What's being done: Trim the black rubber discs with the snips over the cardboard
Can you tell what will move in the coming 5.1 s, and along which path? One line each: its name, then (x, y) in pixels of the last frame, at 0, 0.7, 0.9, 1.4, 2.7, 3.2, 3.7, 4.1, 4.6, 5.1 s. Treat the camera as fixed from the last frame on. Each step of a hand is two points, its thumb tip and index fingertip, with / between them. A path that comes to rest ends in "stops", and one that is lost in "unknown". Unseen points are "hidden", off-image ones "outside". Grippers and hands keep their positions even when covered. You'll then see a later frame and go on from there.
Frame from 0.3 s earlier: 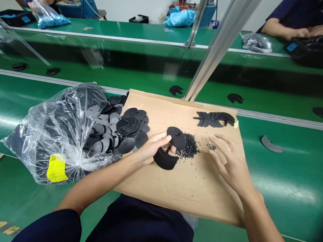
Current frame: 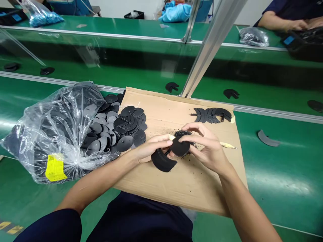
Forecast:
snips with yellow taped handles: (223, 145) (223, 145) (223, 145) (223, 145) (223, 145) (223, 145) (223, 145) (223, 145) (223, 145) (212, 147)
black round disc: (181, 145) (175, 141) (174, 143) (175, 146) (172, 145) (172, 148) (174, 150) (174, 152) (175, 153) (170, 146)
black C-shaped piece: (163, 161) (169, 145) (170, 146) (173, 147) (170, 146) (173, 149) (174, 152) (175, 154) (176, 154) (170, 147)
left hand: (175, 141)/(175, 142) (168, 131)/(175, 134) (179, 152)/(180, 139) (177, 149)/(179, 140) (175, 146)/(177, 141) (176, 151)/(181, 142) (176, 151)/(184, 144) (174, 154)/(186, 143) (178, 155)/(185, 146) (175, 151)/(178, 142)
right hand: (186, 140)/(179, 141) (179, 146)/(175, 143) (179, 148)/(176, 146) (176, 149)/(179, 146) (175, 148)/(174, 149) (174, 150)/(172, 149) (177, 151)/(172, 148) (178, 152)/(173, 149) (177, 152)/(173, 150) (211, 152)/(214, 139)

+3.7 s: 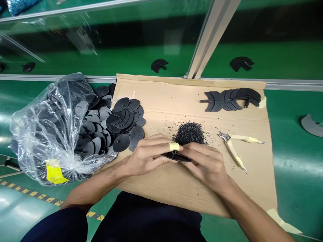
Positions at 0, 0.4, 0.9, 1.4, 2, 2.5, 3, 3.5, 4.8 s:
snips with yellow taped handles: (233, 144) (233, 144) (233, 144) (230, 145) (193, 145) (196, 146) (202, 149) (204, 160) (210, 148)
black round disc: (175, 155) (178, 157) (181, 159) (150, 164) (165, 137) (176, 136) (185, 146) (186, 150) (189, 148)
black C-shaped piece: (176, 157) (179, 159) (181, 161) (150, 166) (160, 136) (173, 136) (182, 147) (184, 151) (189, 149)
left hand: (177, 157)/(188, 149) (175, 161)/(190, 149) (179, 163)/(189, 151) (177, 157)/(181, 144) (174, 144)/(175, 135) (177, 149)/(180, 140) (178, 154)/(186, 143) (178, 153)/(177, 145) (179, 151)/(180, 141)
right hand: (180, 154)/(174, 151) (181, 156)/(174, 152) (180, 157)/(174, 154) (228, 150)/(233, 133) (190, 150)/(188, 134) (192, 152)/(191, 138) (196, 152)/(194, 139) (196, 156)/(192, 148) (202, 146)/(199, 139)

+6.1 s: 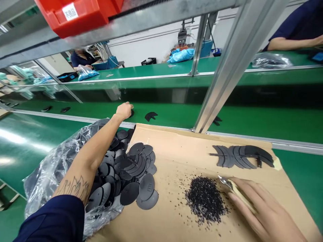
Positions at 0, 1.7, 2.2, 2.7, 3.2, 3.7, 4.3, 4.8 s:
snips with yellow taped handles: (235, 192) hidden hidden hidden (217, 221) (217, 223) (212, 225) outside
black round disc: (130, 113) (113, 120) stops
black C-shaped piece: (130, 114) (113, 120) stops
black C-shaped piece: (151, 116) hidden hidden hidden (185, 196) (183, 196) (186, 203) (188, 210)
black round disc: hidden (146, 146) (160, 153) (180, 195) (182, 205) (184, 208) (188, 217) (186, 224)
left hand: (135, 112)/(135, 110) (141, 143)/(144, 140) (151, 149)/(158, 149) (185, 198)/(186, 188) (181, 205)/(185, 191) (182, 206)/(186, 187) (183, 215)/(192, 198) (189, 236)/(198, 215)

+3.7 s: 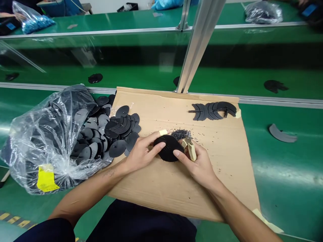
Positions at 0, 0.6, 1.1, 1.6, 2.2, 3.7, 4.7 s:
snips with yellow taped handles: (190, 148) (187, 151) (187, 162) (186, 167) (188, 165) (186, 149) (186, 152)
black C-shaped piece: (169, 148) (171, 151) (171, 154) (171, 158) (168, 156) (171, 152) (170, 154)
black round disc: (166, 145) (169, 149) (166, 151) (165, 154) (165, 154) (170, 151) (169, 153)
left hand: (165, 144)/(169, 132) (166, 148)/(173, 136) (168, 156)/(176, 144) (167, 156)/(175, 148) (168, 156)/(175, 146) (170, 153)/(173, 147) (160, 150)/(172, 146)
right hand: (173, 147)/(176, 147) (173, 148)/(176, 147) (176, 154)/(174, 155) (176, 157)/(173, 157) (176, 156)/(173, 155) (189, 145)/(183, 140) (187, 146)/(182, 143)

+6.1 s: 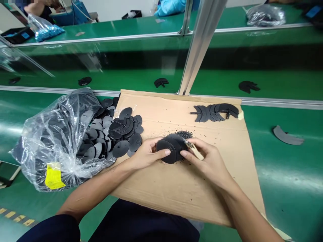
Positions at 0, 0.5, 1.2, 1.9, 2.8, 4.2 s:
snips with yellow taped handles: (193, 149) (189, 158) (190, 148) (198, 148) (203, 141) (191, 147)
black C-shaped piece: (173, 147) (145, 157) (126, 76) (113, 84) stops
black round disc: (169, 150) (145, 157) (126, 76) (113, 84) stops
black C-shaped piece: (161, 82) (161, 82) (161, 82) (163, 78) (183, 145) (175, 155)
black round disc: hidden hidden hidden hidden (131, 136) (172, 150)
left hand: (170, 148)/(171, 146) (152, 146)/(152, 149) (137, 76)/(135, 74) (160, 80)/(161, 80) (132, 137)/(130, 139) (169, 150)/(177, 140)
right hand: (183, 146)/(182, 142) (184, 154)/(179, 150) (190, 143)/(183, 139) (196, 142)/(190, 133) (187, 140)/(193, 144) (177, 149)/(178, 148)

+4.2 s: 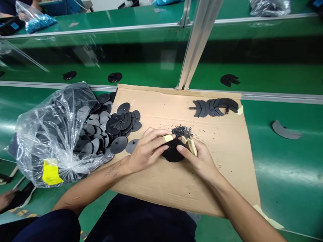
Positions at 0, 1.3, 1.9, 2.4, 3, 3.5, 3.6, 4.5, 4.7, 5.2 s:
snips with yellow taped handles: (190, 142) (185, 161) (183, 161) (183, 161) (182, 163) (183, 162) (182, 163) (181, 150) stops
black C-shaped piece: (174, 151) (169, 150) (168, 154) (168, 155) (167, 158) (168, 155) (167, 157) (162, 151) (162, 152) (169, 151)
black round disc: (171, 145) (167, 149) (167, 153) (168, 155) (167, 158) (167, 153) (167, 156) (163, 151) (163, 151) (169, 151)
left hand: (168, 145)/(176, 135) (171, 153)/(175, 144) (167, 154)/(175, 146) (168, 154)/(175, 147) (166, 155)/(173, 150) (169, 156)/(173, 149) (169, 156)/(173, 150) (171, 157)/(171, 147) (171, 158)/(170, 148) (172, 153)/(173, 145)
right hand: (176, 144)/(177, 144) (178, 153)/(174, 152) (177, 154)/(174, 153) (177, 154)/(174, 153) (177, 155)/(173, 154) (176, 156)/(172, 153) (176, 156)/(172, 154) (180, 146)/(175, 142) (181, 144)/(177, 142) (186, 143)/(181, 141)

